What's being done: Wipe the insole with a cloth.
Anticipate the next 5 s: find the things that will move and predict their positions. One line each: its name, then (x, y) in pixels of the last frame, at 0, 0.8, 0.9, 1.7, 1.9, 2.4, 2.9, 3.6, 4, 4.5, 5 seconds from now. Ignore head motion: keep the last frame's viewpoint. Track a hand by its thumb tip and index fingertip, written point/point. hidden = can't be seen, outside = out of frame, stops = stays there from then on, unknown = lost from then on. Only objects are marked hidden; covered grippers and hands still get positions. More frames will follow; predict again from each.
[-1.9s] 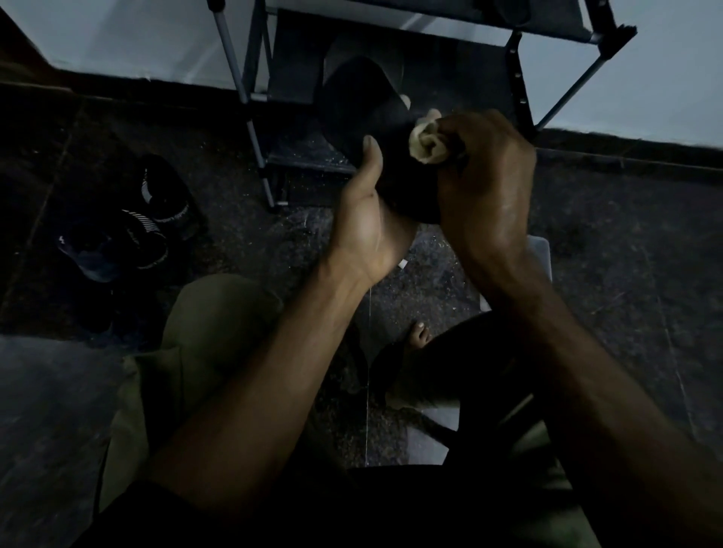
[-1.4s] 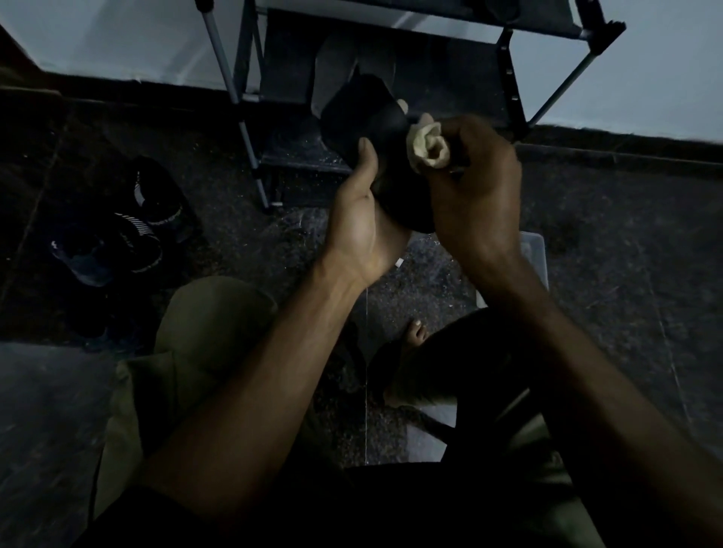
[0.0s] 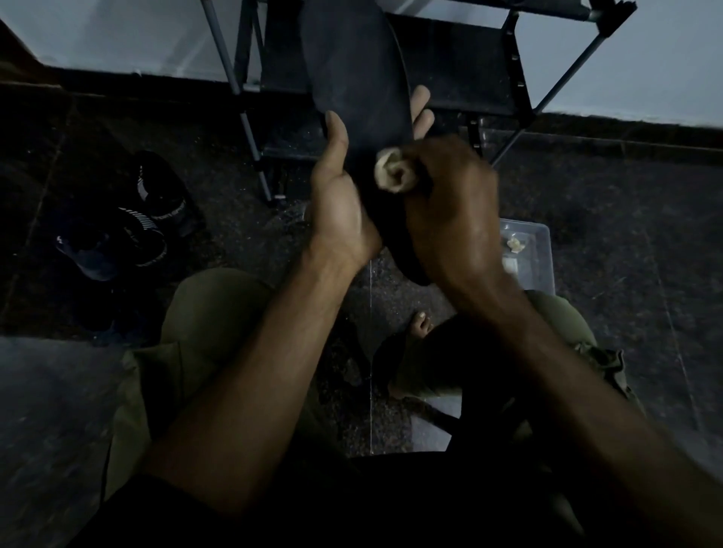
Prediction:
black insole: (371, 127) (386, 152) (389, 155) (411, 65) (423, 16) outside outside outside outside outside outside
crumpled beige cloth: (395, 171) (454, 148) (472, 168) (474, 126) (484, 81) outside outside outside outside (496, 27) (436, 111)
left hand: (344, 116)/(420, 113) (356, 125)/(426, 127) (350, 126)/(417, 117) (365, 22)/(411, 33) outside outside outside outside outside outside (348, 76)/(364, 80)
right hand: (403, 167)/(396, 162) (434, 157)/(434, 148) (455, 171)/(452, 160) (441, 131)/(436, 130) (452, 84)/(445, 90) outside outside/(481, 4) outside outside (474, 15)/(477, 31) (421, 110)/(420, 115)

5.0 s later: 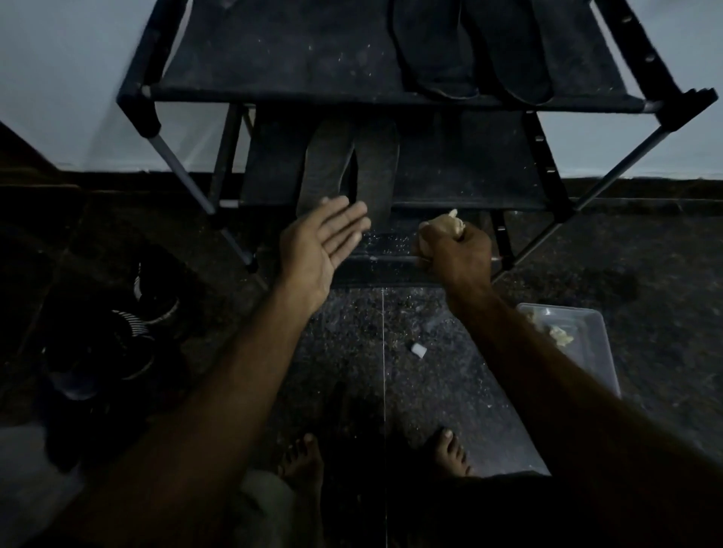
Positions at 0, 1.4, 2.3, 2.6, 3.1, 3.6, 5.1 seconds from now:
crumpled beige cloth: (444, 228) (429, 301) (451, 436) (406, 419) (328, 414) (323, 401) (303, 392)
grey insole: (376, 169) (358, 224) (353, 444) (360, 452) (366, 474) (362, 451) (363, 473)
left hand: (327, 201)/(349, 200) (305, 202)/(387, 210) (246, 401)/(348, 381) (225, 379)/(362, 355) (247, 360)/(365, 370) (265, 356)/(379, 331) (279, 359)/(376, 344)
right hand: (425, 228)/(424, 233) (390, 306)/(406, 291) (415, 452)/(414, 410) (384, 419)/(400, 362) (322, 406)/(320, 395) (327, 401)/(316, 388) (279, 402)/(295, 372)

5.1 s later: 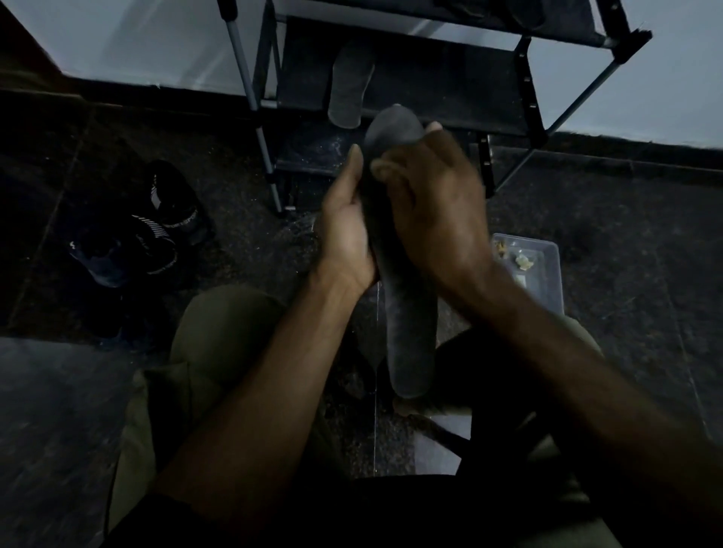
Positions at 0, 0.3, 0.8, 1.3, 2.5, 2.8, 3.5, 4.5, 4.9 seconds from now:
crumpled beige cloth: (383, 167) (380, 159) (377, 160) (393, 140) (378, 171) (385, 158) (405, 142) (389, 152) (401, 154)
left hand: (361, 159)/(423, 151) (358, 161)/(415, 152) (366, 160)/(421, 157) (369, 155)/(427, 159) (344, 153)/(415, 151) (355, 154)/(419, 154) (361, 152)/(427, 157) (342, 143)/(408, 147) (343, 146)/(415, 150)
right hand: (376, 161)/(373, 164) (388, 153)/(378, 157) (385, 156)/(379, 158) (402, 133)/(403, 140) (378, 168)/(380, 164) (386, 157)/(387, 152) (410, 141)/(415, 137) (394, 153)/(400, 144) (403, 158)/(410, 145)

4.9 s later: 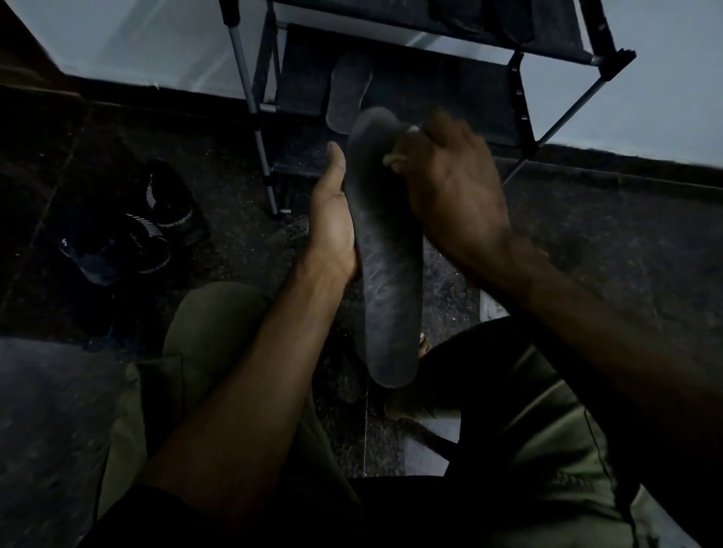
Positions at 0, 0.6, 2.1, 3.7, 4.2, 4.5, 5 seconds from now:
crumpled beige cloth: (395, 159) (392, 207) (365, 201) (408, 123) (405, 153) (407, 166) (411, 185)
left hand: (339, 150)/(409, 156) (333, 140)/(410, 153) (358, 146)/(421, 164) (366, 156)/(409, 157) (341, 146)/(397, 150) unknown
right hand: (397, 163)/(404, 151) (391, 202)/(393, 201) (372, 193)/(373, 200) (414, 122)/(424, 120) (405, 147)/(407, 146) unknown

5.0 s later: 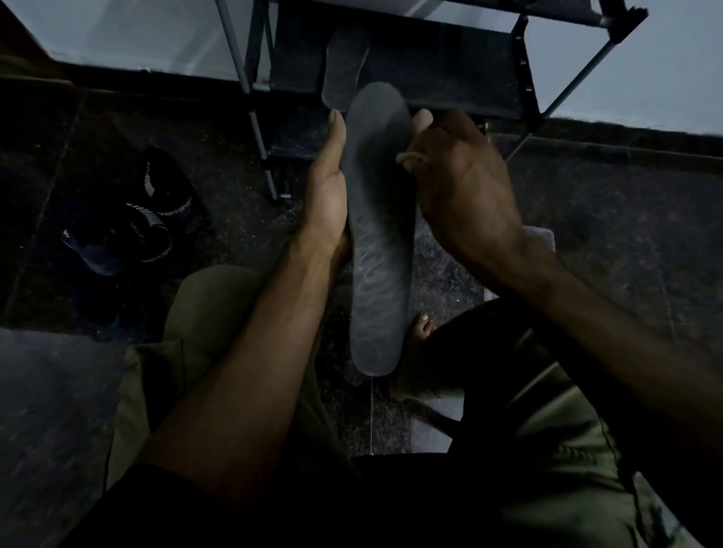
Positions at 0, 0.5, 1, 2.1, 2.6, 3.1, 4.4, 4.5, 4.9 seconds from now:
crumpled beige cloth: (409, 159) (380, 187) (353, 212) (354, 192) (393, 187) (417, 219) (385, 169) (380, 195) (358, 205)
grey insole: (381, 228) (374, 228) (364, 225) (370, 228) (368, 212) (371, 189) (370, 162) stops
left hand: (360, 114)/(390, 139) (334, 125)/(387, 137) (326, 127)/(389, 124) (342, 124)/(404, 124) (319, 119)/(377, 109) (327, 111)/(400, 111) (330, 119)/(408, 117) (333, 117)/(405, 122) (332, 117)/(410, 123)
right hand: (416, 144)/(419, 144) (383, 180)/(385, 181) (354, 208)/(359, 215) (360, 187)/(358, 199) (381, 176)/(379, 191) (409, 199)/(400, 203) (394, 169)/(387, 168) (387, 193)/(382, 195) (369, 203)/(364, 207)

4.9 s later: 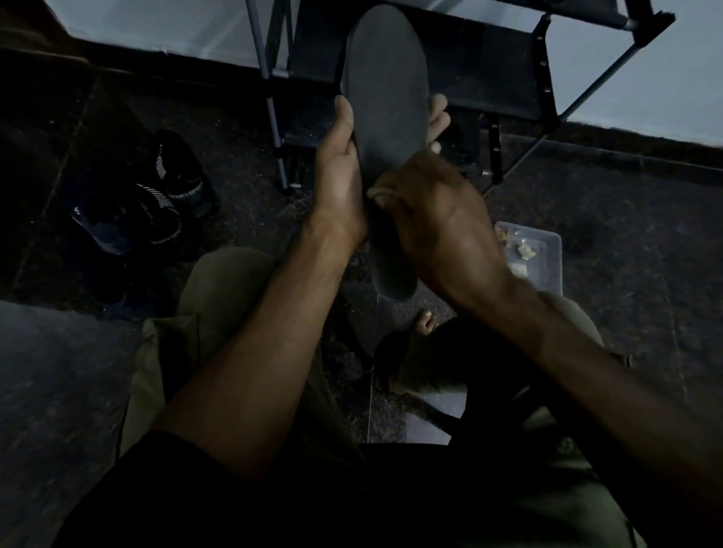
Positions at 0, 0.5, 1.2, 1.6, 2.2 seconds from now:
crumpled beige cloth: (378, 193) (371, 203) (386, 172) (384, 201) (413, 157)
right hand: (390, 191)/(384, 196) (378, 196)/(378, 207) (391, 166)/(391, 176) (390, 195)/(390, 201) (417, 148)/(419, 156)

